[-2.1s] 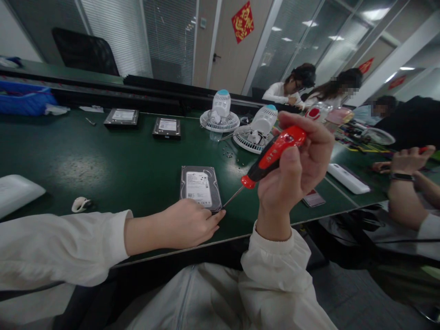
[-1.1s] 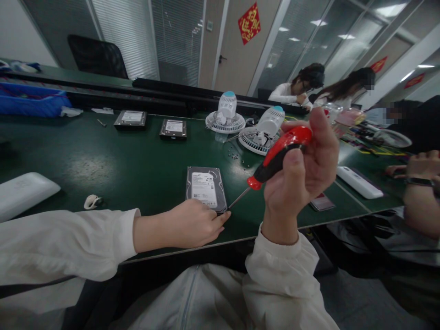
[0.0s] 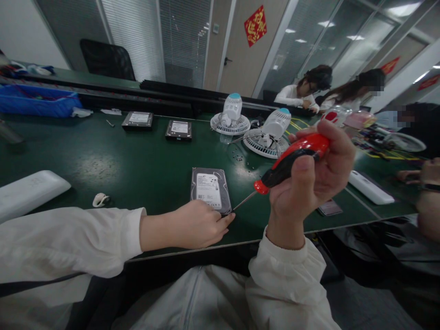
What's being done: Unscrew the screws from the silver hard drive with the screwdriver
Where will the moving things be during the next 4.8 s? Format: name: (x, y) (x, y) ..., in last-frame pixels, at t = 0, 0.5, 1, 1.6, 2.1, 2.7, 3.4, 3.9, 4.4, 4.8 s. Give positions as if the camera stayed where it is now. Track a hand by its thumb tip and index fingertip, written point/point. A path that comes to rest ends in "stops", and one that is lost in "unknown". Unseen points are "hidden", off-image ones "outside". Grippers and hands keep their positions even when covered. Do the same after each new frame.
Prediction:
right hand: (305, 166)/(328, 123) (309, 164)/(325, 121) (286, 163)/(320, 120) (299, 161)/(317, 121) (293, 161)/(320, 124) (296, 166)/(313, 122) (291, 162)/(321, 122) (304, 162)/(317, 125) (307, 163)/(316, 123) (304, 162)/(314, 125)

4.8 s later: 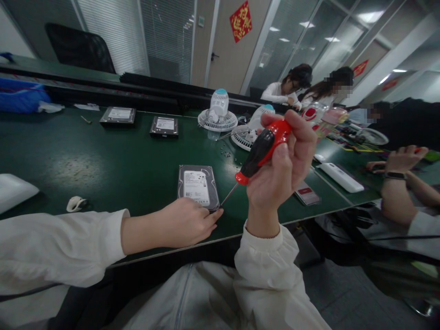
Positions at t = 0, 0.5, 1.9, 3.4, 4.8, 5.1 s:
right hand: (282, 154)/(290, 118) (270, 153)/(299, 114) (284, 156)/(295, 118) (276, 152)/(299, 124) (285, 151)/(294, 117) (274, 154)/(297, 122)

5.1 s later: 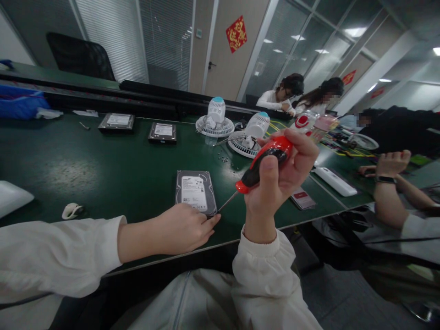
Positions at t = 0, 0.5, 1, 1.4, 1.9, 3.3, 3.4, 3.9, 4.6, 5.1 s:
right hand: (267, 161)/(287, 132) (276, 164)/(290, 126) (274, 159)/(285, 127) (270, 160)/(288, 126) (268, 161)/(284, 131) (279, 161)/(287, 125) (270, 162)/(291, 124) (266, 163)/(289, 130) (262, 159)/(287, 130) (265, 160)/(285, 129)

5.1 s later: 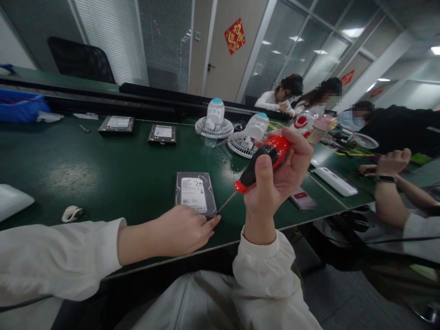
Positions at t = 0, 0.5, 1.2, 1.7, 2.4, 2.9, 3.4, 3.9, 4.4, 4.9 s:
red and black screwdriver: (257, 168) (254, 166) (255, 166) (253, 166) (248, 163) (248, 163) (250, 165) (249, 162) (245, 161) (243, 160)
right hand: (264, 161)/(283, 130) (271, 163)/(278, 128) (262, 162)/(280, 130) (263, 161)/(280, 127) (252, 158)/(277, 120) (249, 163)/(275, 126) (249, 160)/(273, 126) (260, 161)/(273, 128) (257, 159)/(267, 122) (247, 157)/(267, 119)

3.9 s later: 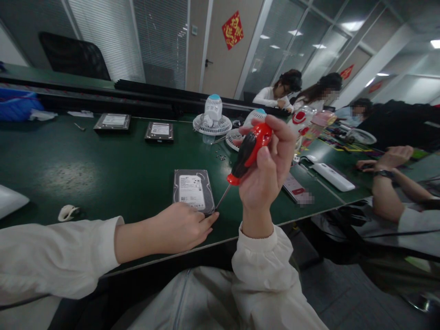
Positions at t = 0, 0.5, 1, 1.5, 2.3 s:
right hand: (257, 155)/(270, 122) (254, 154)/(264, 116) (243, 152)/(263, 113) (253, 149)/(266, 114) (256, 146)/(263, 118)

